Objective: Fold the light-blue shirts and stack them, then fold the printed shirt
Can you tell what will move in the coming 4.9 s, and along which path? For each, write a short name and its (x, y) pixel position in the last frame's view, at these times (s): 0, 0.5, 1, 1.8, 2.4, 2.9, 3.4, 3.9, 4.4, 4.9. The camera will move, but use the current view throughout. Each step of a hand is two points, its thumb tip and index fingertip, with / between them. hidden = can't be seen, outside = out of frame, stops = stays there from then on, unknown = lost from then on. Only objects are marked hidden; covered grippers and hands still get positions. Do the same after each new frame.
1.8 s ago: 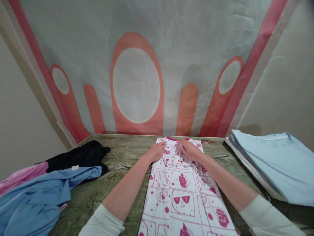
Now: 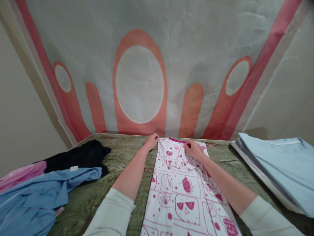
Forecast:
left hand: (159, 138)/(159, 139) (159, 138)/(162, 138) (162, 148)/(166, 143) (169, 148)/(169, 141) (178, 153)/(175, 145) (179, 154)/(179, 149) (186, 160)/(185, 151) (193, 166)/(191, 154) stops
right hand: (185, 145)/(186, 147) (185, 145)/(186, 147) (186, 145)/(187, 147) (186, 145)/(185, 143) (182, 153)/(180, 142) (193, 154)/(189, 154) (192, 168)/(186, 158) (201, 154)/(198, 148) (208, 150)/(203, 147) (206, 153)/(205, 147)

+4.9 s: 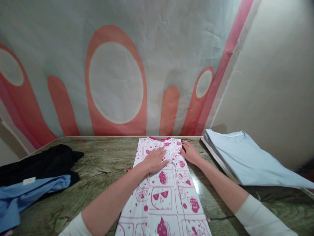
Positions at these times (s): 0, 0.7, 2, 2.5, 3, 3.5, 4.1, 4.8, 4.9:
white shirt with pink print: (161, 188) (161, 187) (163, 191) (163, 190) (159, 194) (156, 208) stops
left hand: (169, 161)/(167, 151) (168, 160)/(166, 150) (164, 155)/(160, 146) (162, 149)/(162, 144) (144, 166)/(144, 157) (142, 171)/(141, 160) (134, 173)/(135, 161) (139, 211)/(141, 185) (137, 220)/(139, 189)
right hand: (181, 149)/(181, 145) (182, 147)/(179, 143) (179, 179)/(176, 162) (183, 186)/(179, 167) (183, 188)/(179, 170) (165, 192)/(161, 172) (149, 205)/(148, 180) (158, 176)/(158, 162) (158, 177)/(159, 164)

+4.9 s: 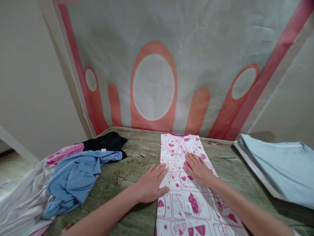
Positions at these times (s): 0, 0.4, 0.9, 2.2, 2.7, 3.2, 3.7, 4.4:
left hand: (169, 190)/(170, 171) (172, 178)/(174, 171) (197, 171)/(198, 163) (191, 161)/(190, 161) (192, 163)/(195, 162) (189, 160)/(191, 160) (191, 159)/(191, 158) (191, 161)/(189, 162)
right hand: (184, 167)/(185, 157) (191, 168)/(188, 159) (199, 150)/(197, 144) (201, 165)/(198, 164) (201, 164)/(199, 164) (202, 165)/(200, 164) (201, 165)/(199, 164) (198, 158)/(199, 163)

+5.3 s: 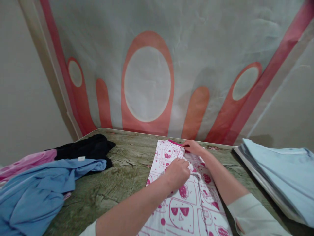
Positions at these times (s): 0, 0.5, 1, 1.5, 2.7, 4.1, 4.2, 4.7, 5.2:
left hand: (187, 173)/(185, 175) (187, 179)/(189, 177) (188, 182)/(190, 179) (186, 181)/(189, 179) (188, 172)/(187, 176) (189, 160)/(186, 150) (189, 161)/(186, 150) (185, 157)/(180, 147) (185, 158)/(187, 151)
right hand: (184, 148)/(180, 149) (185, 149)/(183, 151) (185, 146)/(183, 146) (185, 148)/(181, 147) (184, 147)/(179, 146) (193, 148)/(195, 147) (194, 147)/(196, 147) (201, 144)/(200, 141) (200, 142)/(196, 141)

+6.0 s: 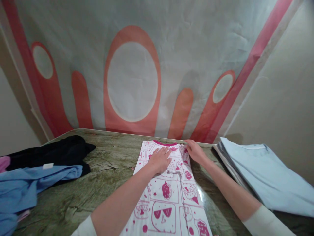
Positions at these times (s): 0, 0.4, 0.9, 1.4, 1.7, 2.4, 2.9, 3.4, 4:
white shirt with pink print: (165, 197) (165, 199) (165, 198) (165, 204) (164, 204) (165, 209) (170, 212) stops
left hand: (171, 159)/(173, 151) (162, 149)/(165, 144) (144, 146)/(148, 143) (148, 148)/(148, 141) (167, 160)/(168, 152) (170, 173)/(170, 173) (172, 171)/(174, 161) (162, 153)/(162, 144) (154, 194)/(156, 176)
right hand: (187, 146)/(184, 141) (180, 157)/(181, 148) (165, 154)/(163, 149) (168, 155)/(167, 147) (172, 152)/(170, 148) (182, 179)/(176, 176) (179, 179)/(176, 164) (182, 166)/(180, 152) (190, 194)/(184, 174)

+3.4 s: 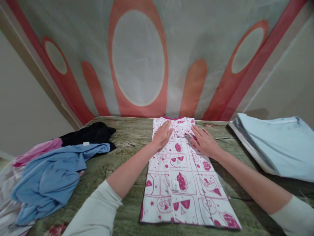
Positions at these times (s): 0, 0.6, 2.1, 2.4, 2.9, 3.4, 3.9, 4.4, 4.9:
white shirt with pink print: (180, 167) (180, 167) (183, 175) (182, 174) (181, 171) stops
left hand: (173, 130)/(172, 123) (167, 161)/(168, 149) (151, 159)/(152, 152) (144, 169)/(144, 169) (143, 169)/(140, 173) (142, 173)/(141, 176) (139, 170)/(140, 175) (139, 171)/(138, 175) (143, 168)/(139, 173)
right hand: (192, 140)/(190, 129) (199, 162)/(194, 147) (193, 147)/(202, 146) (191, 131)/(195, 133) (183, 120)/(183, 120) stops

